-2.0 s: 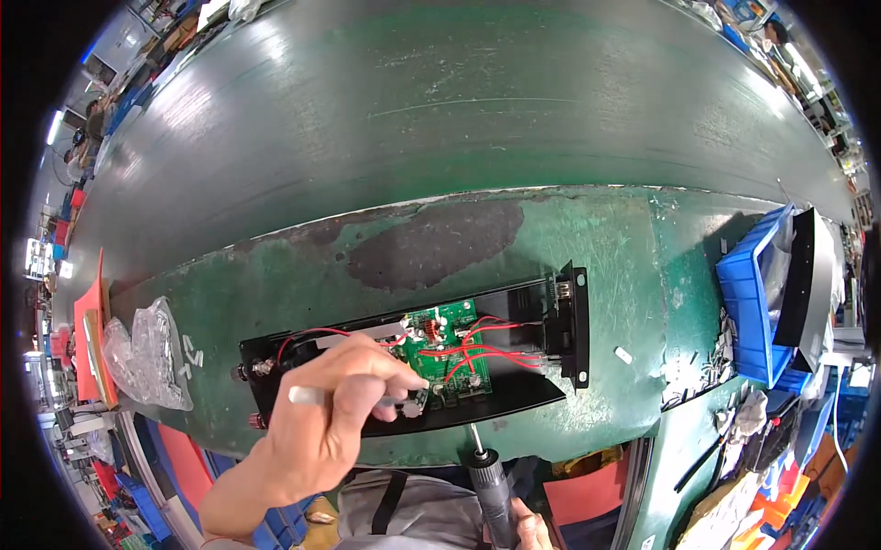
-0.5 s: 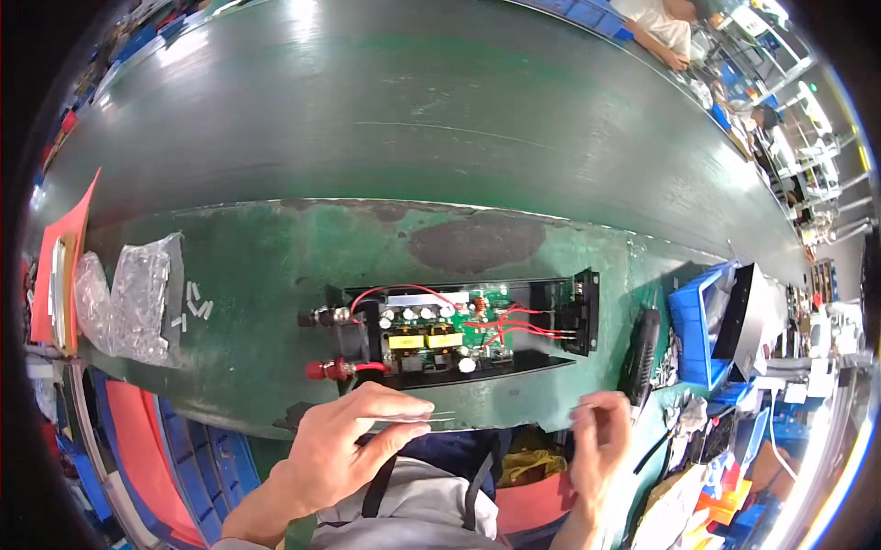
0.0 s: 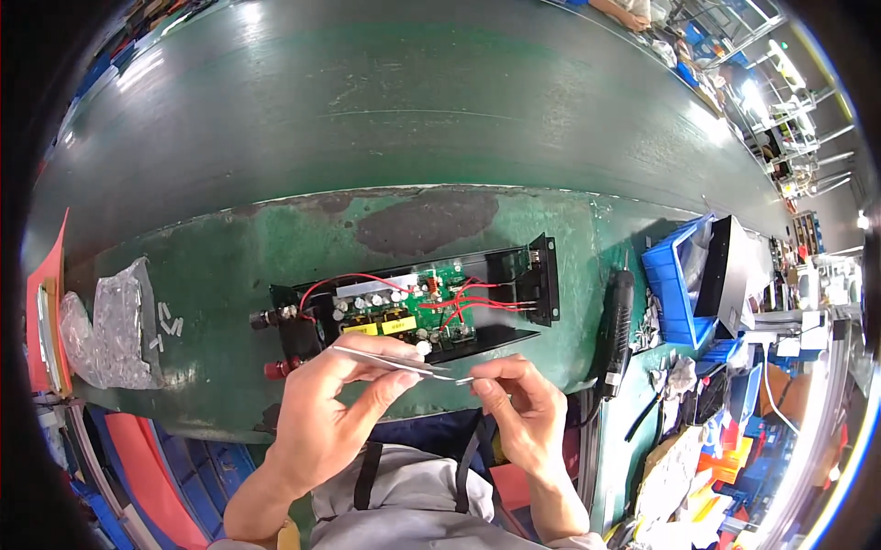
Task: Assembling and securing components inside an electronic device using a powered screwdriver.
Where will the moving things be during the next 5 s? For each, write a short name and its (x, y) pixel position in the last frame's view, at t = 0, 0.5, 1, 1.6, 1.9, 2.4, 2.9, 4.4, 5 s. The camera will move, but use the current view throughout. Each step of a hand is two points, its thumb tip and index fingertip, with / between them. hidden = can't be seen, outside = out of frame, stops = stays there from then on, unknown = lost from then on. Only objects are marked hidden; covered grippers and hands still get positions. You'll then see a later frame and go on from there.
black electric screwdriver: (618, 327) (618, 327) (618, 327) (618, 327) (618, 327) (618, 327) (604, 348) (454, 448) (453, 447)
metal tweezers: (392, 363) (401, 356) (408, 348) (418, 356) (416, 356) (411, 365) (418, 367) (411, 358) (414, 357)
small metal clamp strip: (464, 381) (476, 364) (463, 329) (458, 330) (459, 330) (454, 332) (459, 335) (454, 335) (450, 335)
left hand: (397, 378)/(395, 352) (411, 368)/(401, 347) (415, 355)/(413, 341) (418, 364)/(424, 345) (421, 361)/(426, 346) (416, 368)/(424, 347) (421, 367)/(431, 349) (412, 359)/(421, 346) (419, 358)/(425, 342)
right hand: (472, 385)/(473, 372) (478, 372)/(479, 362) (439, 378)/(458, 376) (420, 375)/(446, 384) (420, 376)/(442, 387) (514, 386)/(522, 389) (583, 391)/(616, 362) (445, 496)/(460, 458) (479, 476)/(454, 460)

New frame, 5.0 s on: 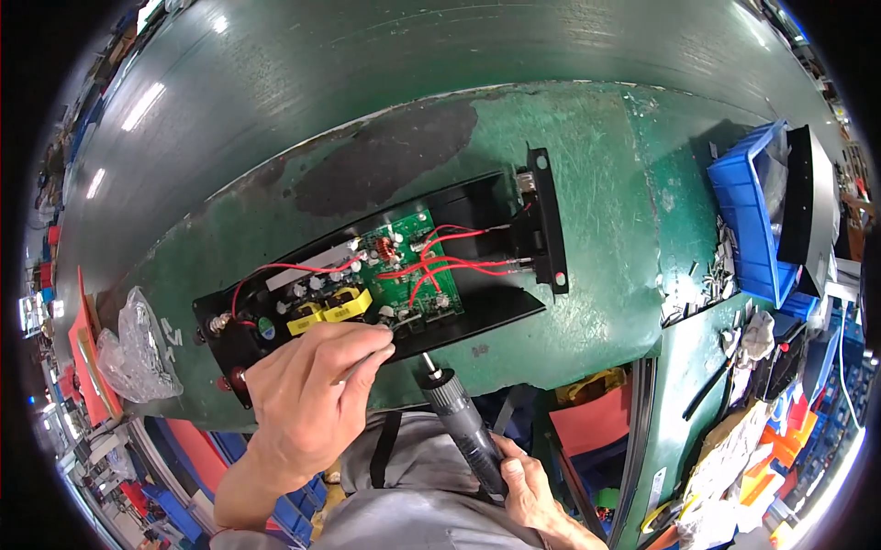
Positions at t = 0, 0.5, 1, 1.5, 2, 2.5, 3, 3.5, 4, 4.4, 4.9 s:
open black inverter case with circuit board: (374, 286) (374, 286) (374, 286) (374, 286) (374, 291) (373, 290) (373, 288) (377, 287) (370, 284) (371, 279) (385, 269)
black electric screwdriver: (465, 430) (467, 433) (469, 434) (462, 436) (461, 443) (460, 448) (462, 449) (469, 455) (460, 436) (457, 427) (462, 433)
metal tweezers: (365, 353) (371, 359) (364, 369) (394, 384) (420, 387) (424, 398) (430, 399) (415, 406) (399, 399) (387, 393) (367, 371)
left hand: (379, 349)/(371, 334) (382, 355)/(377, 344) (378, 359)/(374, 352) (378, 380)/(387, 352) (384, 382)/(397, 333) (383, 387)/(395, 339) (383, 381)/(392, 339) (384, 394)/(404, 345) (391, 382)/(409, 336) (393, 364)/(397, 325) (379, 345)/(391, 313)
right hand: (497, 463)/(477, 437) (506, 452)/(465, 441) (511, 443)/(463, 437) (464, 481)/(465, 445) (483, 475)/(460, 460) (499, 460)/(454, 453) (478, 474)/(455, 480) (510, 459)/(459, 462) (495, 451)/(449, 451) (454, 486)/(457, 454) (510, 425)/(445, 446)

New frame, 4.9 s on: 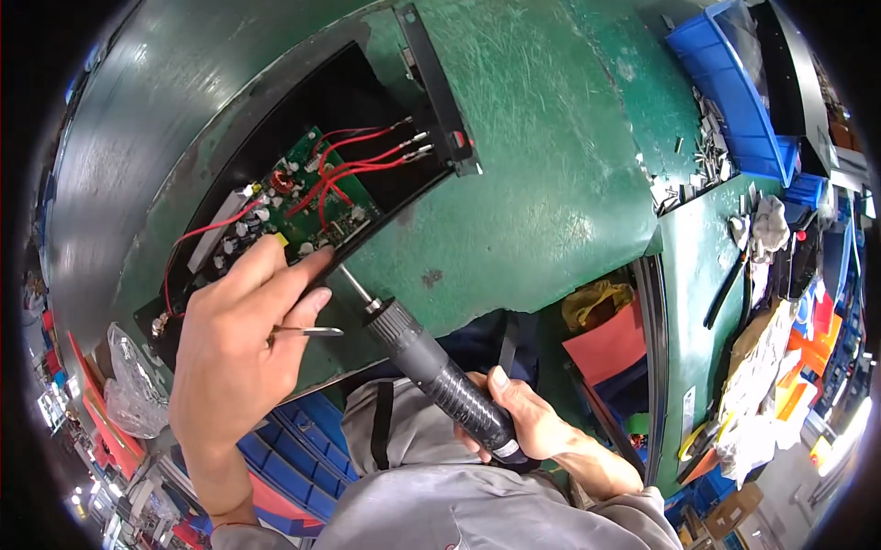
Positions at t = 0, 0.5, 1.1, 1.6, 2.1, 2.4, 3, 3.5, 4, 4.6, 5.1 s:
open black inverter case with circuit board: (292, 209) (296, 205) (294, 203) (291, 206) (252, 239) (234, 245) (280, 243) (262, 241) (318, 224) (279, 232) (279, 232)
black electric screwdriver: (443, 382) (438, 382) (439, 382) (554, 347) (635, 148) (631, 147) (607, 148) stops
metal tweezers: (303, 331) (298, 339) (297, 338) (294, 330) (302, 389) (259, 396) (191, 406) (194, 398) hidden hidden hidden
left hand: (312, 298)/(314, 257) (307, 297)/(308, 250) (312, 298)/(308, 259) (314, 297)/(308, 260) (292, 343)/(280, 321) (272, 428)/(237, 422) (193, 355)/(174, 336) (188, 350)/(178, 333) (190, 346)/(190, 322) (163, 359)/(163, 338) (157, 362)/(159, 338)
right hand: (498, 363)/(436, 401) (490, 351)/(418, 396) (496, 361)/(423, 398) (528, 412)/(554, 367) (606, 215)/(644, 197) (598, 219)/(650, 187) (407, 278)/(412, 268) (418, 284)/(419, 280) (446, 108)/(403, 30) (691, 162)/(699, 154) (692, 154)/(691, 146)

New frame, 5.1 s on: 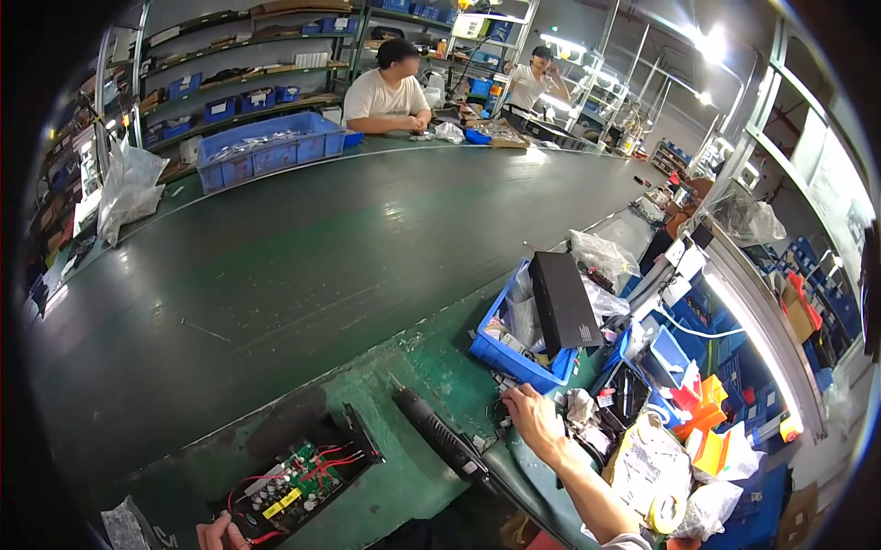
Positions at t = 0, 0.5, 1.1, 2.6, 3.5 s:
left hand: (228, 528)/(225, 519) (227, 529)/(226, 521) (203, 535)/(201, 528) (230, 541)/(220, 535) (223, 536)/(216, 527)
right hand: (505, 404)/(505, 399) (502, 403)/(503, 398) (503, 402)/(506, 395) (500, 392)/(504, 389) (440, 235)/(449, 202)

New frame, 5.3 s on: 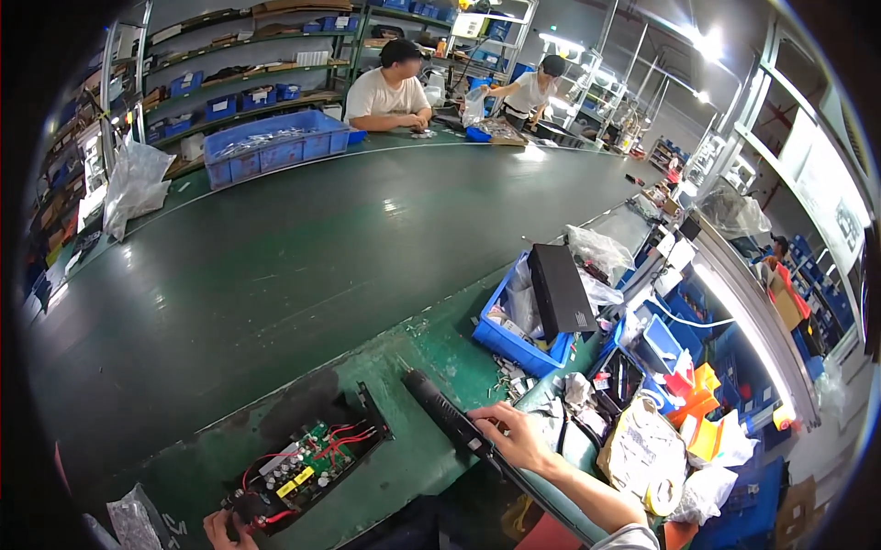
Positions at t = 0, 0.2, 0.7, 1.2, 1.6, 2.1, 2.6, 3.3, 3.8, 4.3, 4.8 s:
left hand: (230, 517)/(224, 511) (228, 518)/(222, 513) (317, 537)/(315, 525) (343, 535)/(341, 532) (349, 529)/(348, 531) (373, 524)/(367, 524) (364, 528)/(362, 518) (273, 450)/(256, 432) (282, 469)/(271, 443) (286, 469)/(273, 437) (288, 475)/(283, 446)
right hand: (477, 423)/(470, 413) (461, 442)/(455, 431) (374, 529)/(370, 521) (363, 538)/(358, 529) (366, 534)/(363, 525) (391, 533)/(386, 523) (412, 508)/(417, 503) (355, 487)/(357, 479) (349, 488)/(351, 483) (348, 481)/(353, 475) (356, 498)/(363, 494)

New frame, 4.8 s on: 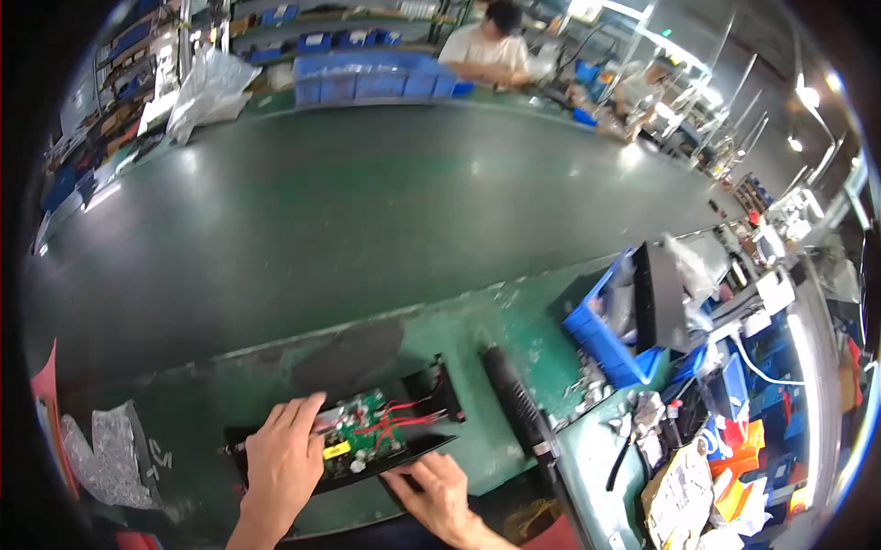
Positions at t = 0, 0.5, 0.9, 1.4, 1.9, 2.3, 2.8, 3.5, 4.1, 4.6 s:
metal tweezers: hidden hidden (290, 487) (398, 473) (486, 449) (436, 428) (417, 425) (417, 427) (405, 438) (396, 451)
left hand: (311, 433)/(314, 398) (313, 441)/(320, 396) (313, 455)/(303, 428) (350, 512)/(377, 480) (350, 504)/(342, 467) (352, 491)/(343, 474) (360, 488)/(348, 473) (359, 487)/(345, 473) (360, 502)/(349, 478) (359, 501)/(348, 477)
right hand: (384, 474)/(394, 474) (417, 503)/(422, 493) (428, 496)/(437, 487) (405, 528)/(410, 512) (447, 474)/(449, 456) (418, 445)/(418, 424) (405, 443)/(403, 423) (403, 443)/(403, 424) (395, 455)/(389, 434) (393, 460)/(377, 447)

